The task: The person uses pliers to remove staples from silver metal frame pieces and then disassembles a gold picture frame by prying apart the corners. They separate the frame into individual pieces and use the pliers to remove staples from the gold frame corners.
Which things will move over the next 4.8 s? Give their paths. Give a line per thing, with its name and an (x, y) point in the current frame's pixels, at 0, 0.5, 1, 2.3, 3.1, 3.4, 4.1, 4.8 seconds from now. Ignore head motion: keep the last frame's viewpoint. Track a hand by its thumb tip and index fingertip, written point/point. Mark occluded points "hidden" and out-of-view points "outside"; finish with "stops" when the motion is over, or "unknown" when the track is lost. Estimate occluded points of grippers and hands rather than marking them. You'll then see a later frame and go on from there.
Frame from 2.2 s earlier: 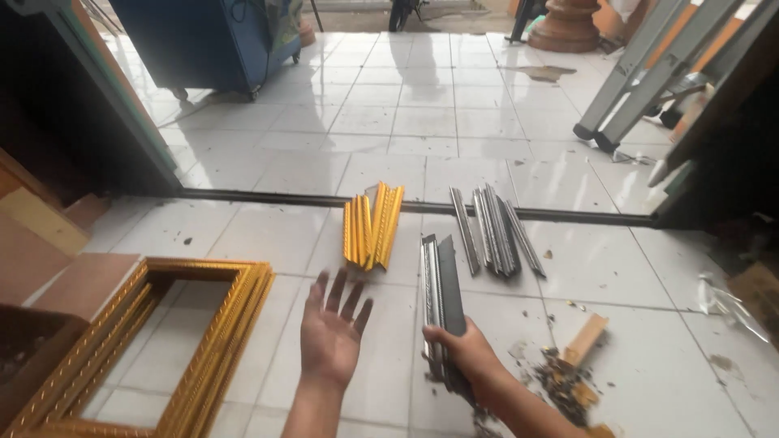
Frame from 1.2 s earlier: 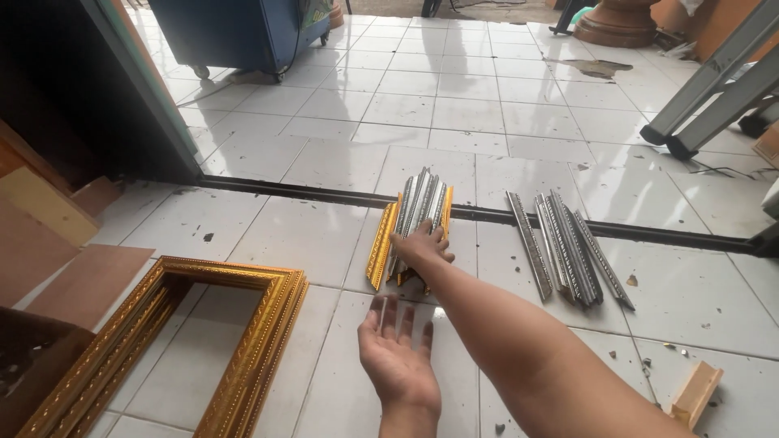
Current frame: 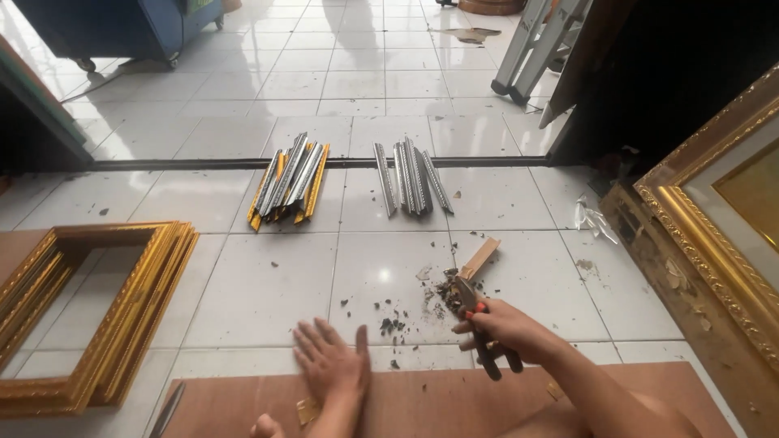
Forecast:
pliers with black and orange handles: (478, 321) (513, 284) (502, 265) (489, 301) (524, 270) (502, 272) (445, 357) (445, 357)
pile of staples and paper scraps: (446, 298) (464, 296) (480, 309) (497, 330) (513, 315) (511, 341) (500, 317) (500, 317)
left hand: (361, 324)/(311, 319) (437, 282)/(414, 252) (485, 288)/(470, 263) (478, 306)/(478, 315) (489, 297)/(466, 252) (511, 303)/(484, 263) (367, 284)/(399, 271) (402, 241)/(444, 253)
right hand: (470, 314)/(460, 317) (508, 276)/(504, 278) (503, 264)/(498, 264) (483, 302)/(482, 302) (522, 278)/(523, 265) (504, 280)/(502, 270) (438, 308)/(449, 287) (462, 294)/(450, 267)

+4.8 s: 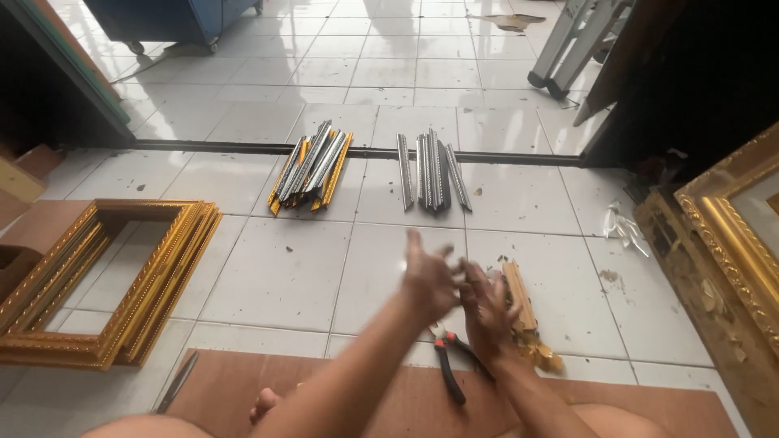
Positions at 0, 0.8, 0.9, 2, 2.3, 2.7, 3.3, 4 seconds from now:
gold picture frame: (97, 277) (97, 277) (97, 277) (271, 194) (374, 223) (399, 253) (405, 253) (385, 242)
left hand: (410, 229)/(455, 245) (55, 280)/(87, 266) (60, 284)/(94, 268) (114, 262)/(133, 272) (302, 279)/(340, 280) (334, 307)/(368, 312) (338, 292)/(376, 305) (311, 302)/(347, 307)
right hand: (466, 287)/(459, 259) (242, 301)/(256, 297) (189, 308)/(203, 301) (316, 237)/(330, 231) (422, 281)/(416, 275) (453, 288)/(430, 290) (462, 284)/(434, 293) (436, 268)/(419, 288)

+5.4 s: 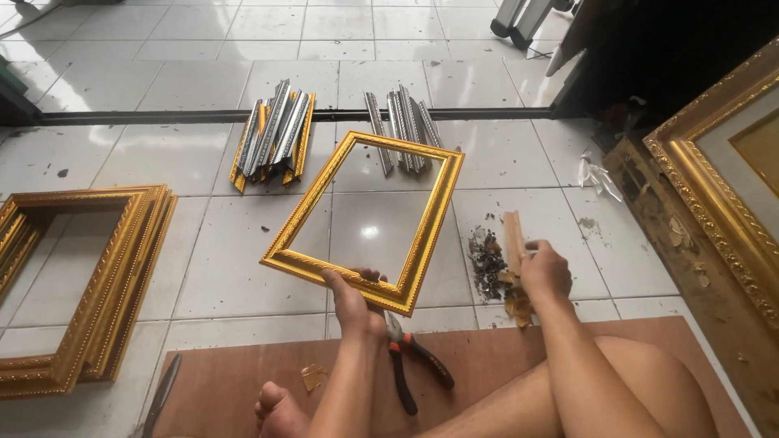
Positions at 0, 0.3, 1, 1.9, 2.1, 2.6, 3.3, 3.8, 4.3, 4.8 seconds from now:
small wooden stick: (515, 246) (443, 281) (366, 283) stops
gold picture frame: (365, 219) (362, 217) (371, 227) (384, 226) (389, 222) (334, 208) (347, 242) (346, 233) stops
left hand: (322, 271)/(358, 270) (318, 271)/(355, 268) (331, 279)/(369, 277) (393, 264)/(386, 267) (402, 264)/(390, 290) (356, 260)/(349, 290) (356, 284)/(348, 311) (357, 271)/(349, 302) stops
right hand: (521, 258)/(526, 252) (448, 281)/(449, 273) (432, 253)/(427, 268) (429, 263)/(433, 260) (426, 263)/(430, 262) (400, 305)/(397, 281) (417, 294)/(411, 278) (387, 265)/(382, 257) (369, 274)/(388, 287) (371, 275)/(390, 284)

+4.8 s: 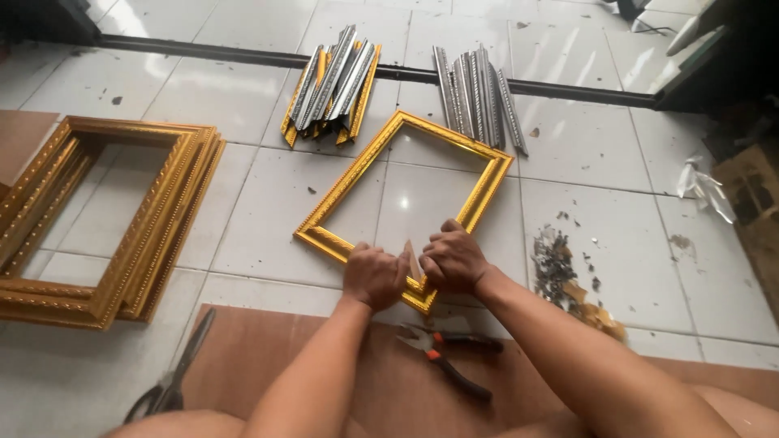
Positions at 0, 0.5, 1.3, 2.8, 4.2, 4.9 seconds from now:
small wooden stick: (414, 268) (414, 268) (414, 268) (455, 266) (466, 312) (466, 312)
gold picture frame: (404, 204) (405, 206) (405, 205) (374, 214) (402, 214) (312, 182)
left hand: (405, 254)/(391, 283) (415, 250)/(394, 286) (415, 257)/(394, 280) (344, 284)/(352, 279) (402, 300)/(433, 264) (294, 260)/(329, 216)
right hand: (421, 260)/(438, 272) (417, 262)/(439, 275) (420, 264)/(439, 273) (457, 310)/(452, 281) (500, 270)/(469, 255) (397, 202)/(401, 199)

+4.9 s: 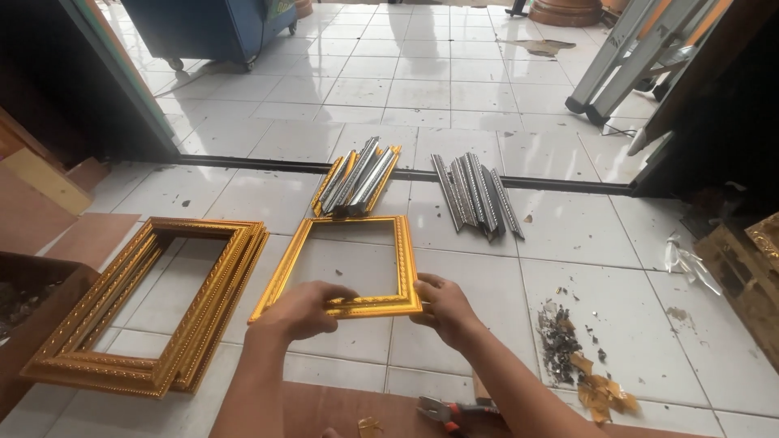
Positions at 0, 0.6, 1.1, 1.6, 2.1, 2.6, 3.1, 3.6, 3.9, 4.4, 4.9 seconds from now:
small wooden stick: (482, 386) (482, 386) (482, 386) (460, 353) (444, 334) (441, 334) (432, 333) stops
gold picture frame: (342, 265) (340, 250) (360, 270) (404, 273) (398, 278) (395, 283) (395, 284) (394, 283) (398, 276) (390, 267) (375, 286)
left hand: (327, 332)/(355, 293) (325, 300)/(352, 273) (360, 322)/(389, 308) (398, 330)/(436, 313) (389, 341)/(425, 330) (397, 351)/(420, 338) (388, 355)/(411, 344) (427, 328)/(408, 357) (428, 326)/(407, 355) (429, 315)/(410, 345) (420, 339)/(403, 371)
right hand: (413, 280)/(416, 278) (408, 263)/(414, 262) (432, 290)/(424, 284) (460, 366)/(475, 349) (470, 370)/(467, 351) (456, 374)/(460, 356) (466, 360)/(460, 351) (457, 279)/(460, 286) (466, 287)/(464, 288) (457, 276)/(456, 281) (449, 272)/(447, 273)

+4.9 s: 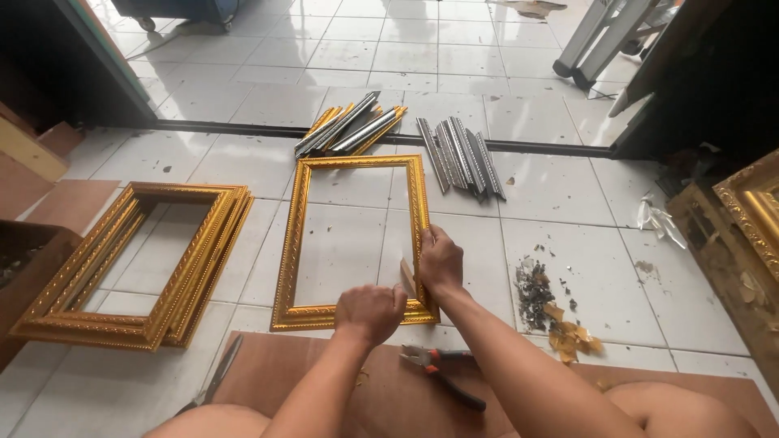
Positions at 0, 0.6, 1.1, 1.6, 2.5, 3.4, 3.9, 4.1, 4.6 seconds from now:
small wooden stick: (410, 282) (410, 282) (410, 282) (410, 282) (417, 286) (427, 269) (429, 257) (431, 247) (431, 247)
gold picture frame: (357, 241) (364, 223) (395, 244) (471, 225) (394, 230) (400, 284) stops
L-shaped gold frame half: hidden hidden (319, 272) (286, 289) (287, 283) stops
left hand: (400, 288)/(384, 319) (391, 271)/(378, 300) (377, 290)/(363, 317) (367, 283)/(360, 310) (382, 233)/(357, 253) (387, 290)/(353, 285) (387, 291)/(355, 284) (386, 290)/(357, 282) (424, 274)/(407, 297)
right hand: (428, 226)/(427, 229) (405, 251)/(391, 258) (458, 236)/(463, 249) (480, 244)/(475, 256) (424, 319)/(432, 299) (438, 320)/(450, 329) (435, 322)/(452, 334) (432, 321)/(457, 336) (412, 255)/(425, 269)

